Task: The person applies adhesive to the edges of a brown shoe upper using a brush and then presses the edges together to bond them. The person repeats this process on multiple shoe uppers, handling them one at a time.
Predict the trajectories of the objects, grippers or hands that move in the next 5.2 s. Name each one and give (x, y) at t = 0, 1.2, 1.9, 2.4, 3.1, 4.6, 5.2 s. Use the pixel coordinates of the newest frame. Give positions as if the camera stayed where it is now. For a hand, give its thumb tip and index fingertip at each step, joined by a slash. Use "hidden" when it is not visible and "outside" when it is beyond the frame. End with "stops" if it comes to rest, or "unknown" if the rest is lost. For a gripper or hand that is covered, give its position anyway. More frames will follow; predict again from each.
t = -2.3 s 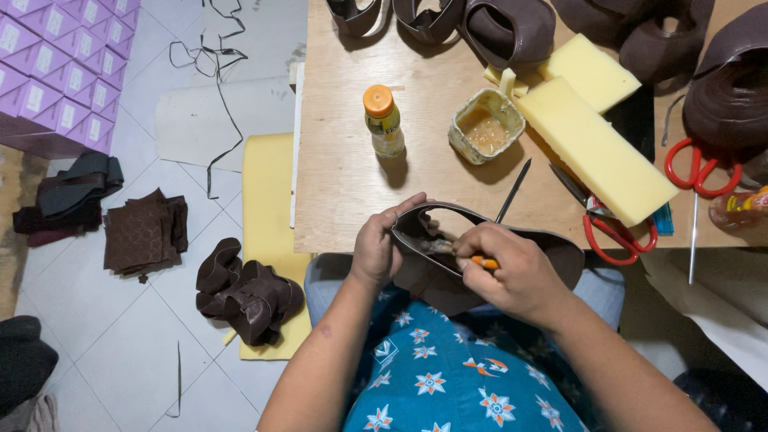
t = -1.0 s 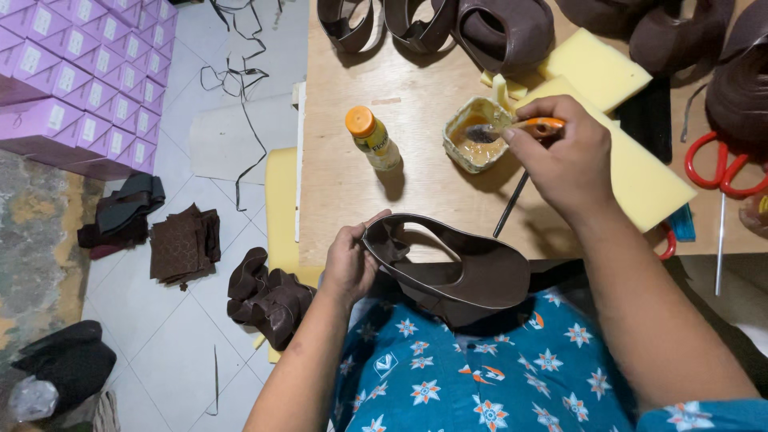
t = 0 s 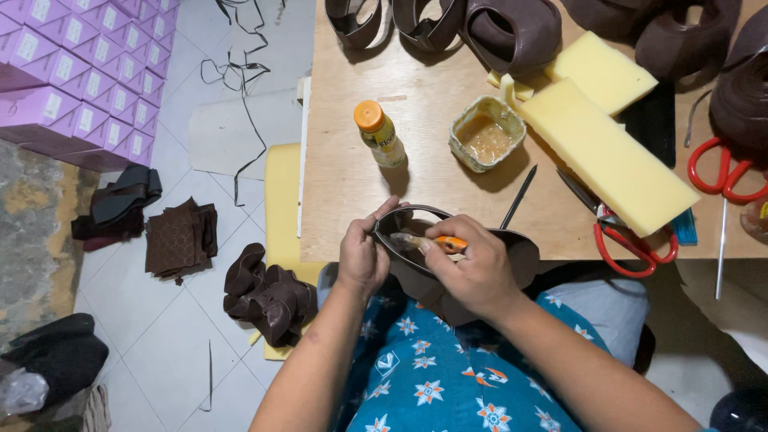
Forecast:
orange-handled glue brush: (430, 242) (438, 239) (450, 260) (446, 273) (437, 263) (444, 259) (520, 209)
brown shoe upper: (454, 266) (438, 276) (442, 279) (432, 292) (434, 285) (446, 273) (466, 276)
left hand: (370, 217)/(397, 199) (396, 224)/(407, 208) (387, 232)/(406, 220) (377, 233)/(404, 215) (391, 229)/(413, 211) (395, 219)/(419, 232) (383, 224)/(417, 229)
right hand: (428, 244)/(434, 235) (435, 244)/(435, 236) (462, 265)/(458, 258) (458, 285)/(453, 272) (460, 245)/(452, 245) (465, 280)/(445, 262) (527, 227)/(533, 213)

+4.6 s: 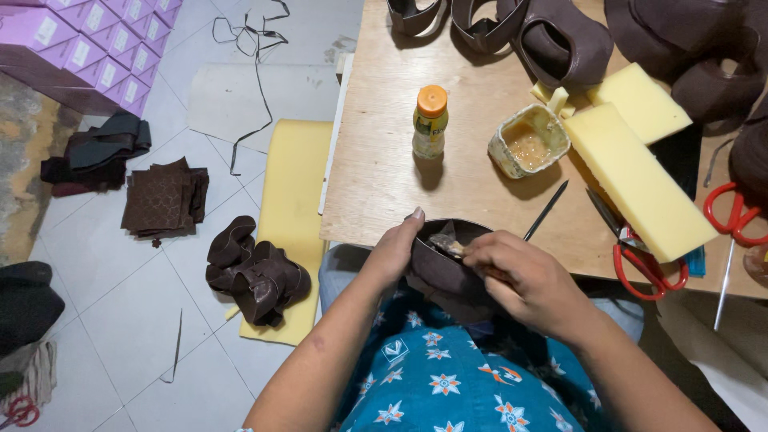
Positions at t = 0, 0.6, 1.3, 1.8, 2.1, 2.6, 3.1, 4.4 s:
orange-handled glue brush: (470, 258) (557, 221) (545, 274) (655, 157) (721, 86) hidden hidden hidden
brown shoe upper: (458, 274) (477, 279) (541, 215) (667, 103) (724, 9) outside outside outside
brown shoe upper: (564, 42) (564, 42) (564, 42) (564, 42) (564, 42) (564, 42) (557, 31) (409, 253)
left hand: (416, 213)/(434, 230) (401, 216)/(432, 227) (437, 196)/(448, 179) (434, 198)/(435, 190) (436, 202)/(432, 203) (443, 217)/(428, 215) (447, 219)/(432, 216) (434, 213)/(444, 196)
right hand: (487, 282)/(472, 262) (561, 239)/(570, 226) (524, 266)/(528, 224) (634, 180)/(632, 158) (701, 88)/(701, 75) outside (558, 80)/(610, 69) (491, 271)/(494, 244)

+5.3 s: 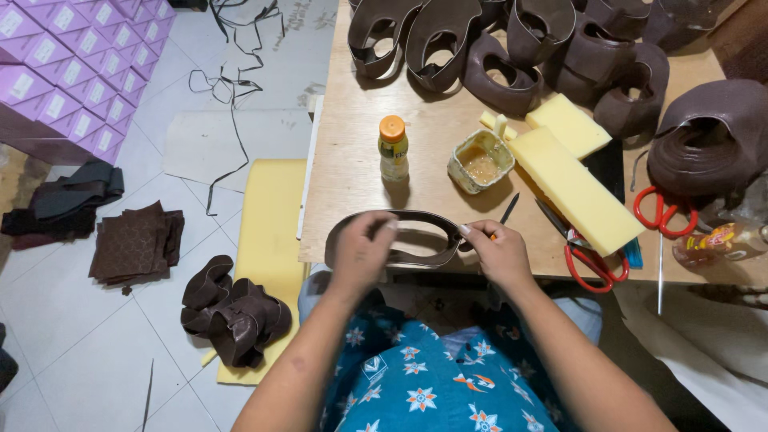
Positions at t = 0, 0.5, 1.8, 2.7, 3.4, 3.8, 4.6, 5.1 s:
orange-handled glue brush: (492, 236) hidden hidden hidden hidden (471, 232) (504, 154) (522, 147)
brown shoe upper: (396, 240) (387, 244) (367, 238) (366, 253) (367, 259) (368, 256) (372, 253) (369, 244)
left hand: (391, 228)/(391, 224) (439, 235)/(431, 237) (396, 237)/(394, 229) (403, 254)/(404, 235) (409, 262)/(418, 229) (410, 268)/(418, 227) (415, 261)/(423, 228) (413, 254)/(419, 220)
right hand: (466, 231)/(464, 236) (467, 224)/(465, 232) (430, 233)/(437, 234) (424, 255)/(428, 237) (422, 262)/(427, 240) (490, 203)/(474, 195) (494, 160)/(503, 152) (512, 151)/(517, 141)

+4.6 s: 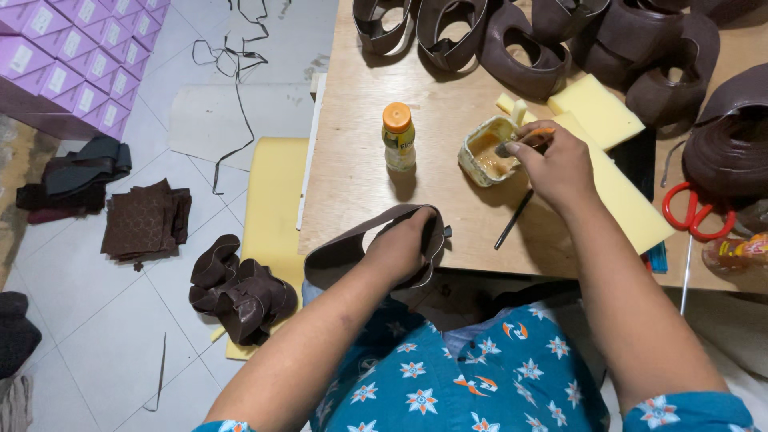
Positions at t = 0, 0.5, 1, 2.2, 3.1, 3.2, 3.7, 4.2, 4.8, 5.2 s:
orange-handled glue brush: (523, 140) (544, 134) (442, 221) (512, 180) (474, 221) (460, 227) (472, 230) (467, 231) (476, 234) (507, 198)
brown shoe upper: (376, 247) (373, 237) (369, 239) (387, 239) (387, 228) (386, 228) (391, 229) (392, 229) (395, 230) (381, 230)
left hand: (422, 253)/(431, 219) (420, 245)/(427, 210) (421, 239)/(425, 207) (434, 245)/(437, 207) (437, 249)/(424, 182) (435, 251)/(424, 183) (439, 250)/(425, 186) (441, 250)/(427, 187) (442, 251)/(431, 187) (423, 235)/(412, 179)
right hand: (512, 147)/(522, 138) (532, 139)/(539, 127) (433, 231)/(434, 218) (497, 188)/(501, 182) (467, 229)/(467, 218) (455, 235)/(452, 222) (460, 239)/(462, 229) (460, 237)/(460, 226) (470, 242)/(471, 231) (494, 200)/(501, 194)

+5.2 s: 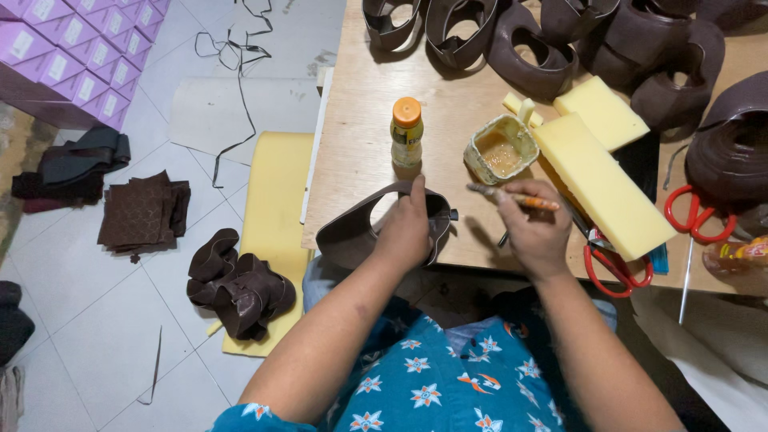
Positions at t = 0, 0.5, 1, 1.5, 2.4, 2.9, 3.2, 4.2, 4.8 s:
orange-handled glue brush: (511, 197) (549, 134) (450, 205) (461, 202) (465, 222) (454, 211) (456, 209) (495, 229) (548, 166)
brown shoe upper: (384, 227) (386, 231) (387, 234) (390, 237) (389, 238) (388, 240) (387, 240) (391, 232) (398, 234)
left hand: (425, 233)/(416, 176) (430, 239)/(415, 183) (426, 237)/(408, 182) (430, 239)/(409, 183) (427, 242)/(409, 185) (424, 245)/(406, 189) (423, 246)/(406, 190) (434, 241)/(422, 182) (435, 234)/(415, 179)
right hand: (499, 199)/(505, 193) (532, 138)/(543, 137) (436, 209)/(453, 207) (450, 203)/(467, 201) (454, 220)/(464, 222) (441, 213)/(460, 218) (447, 201)/(464, 215) (484, 234)/(489, 224) (542, 166)/(543, 156)

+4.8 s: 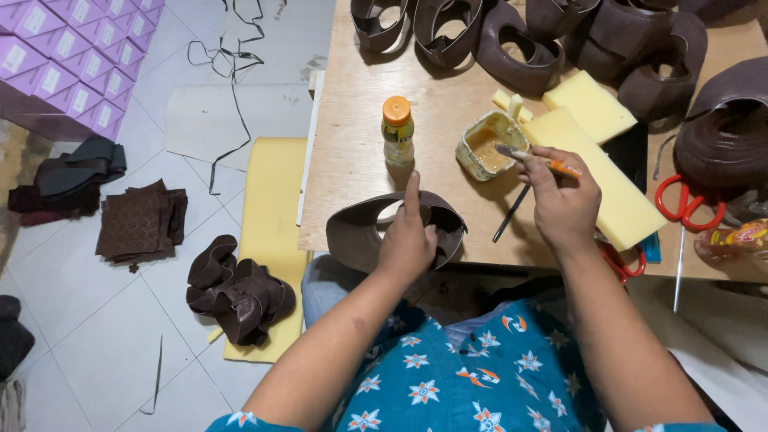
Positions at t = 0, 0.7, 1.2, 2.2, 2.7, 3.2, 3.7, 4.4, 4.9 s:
orange-handled glue brush: (538, 160) (548, 151) (471, 216) (452, 218) (471, 225) (507, 143) (481, 198) (457, 216) (470, 201)
left hand: (430, 232)/(408, 178) (420, 211)/(415, 222) (420, 207)/(421, 220) (408, 204)/(418, 203) (404, 208)/(410, 209) (411, 200)/(418, 206) (412, 210)/(422, 208) (408, 210)/(422, 210) (418, 211)/(433, 205)
right hand: (532, 161)/(533, 151) (542, 152)/(547, 147) (462, 218)/(468, 209) (446, 223)/(451, 211) (477, 225)/(475, 216) (494, 142)/(505, 136) (482, 198)/(482, 191) (453, 221)/(459, 209) (457, 193)/(467, 198)

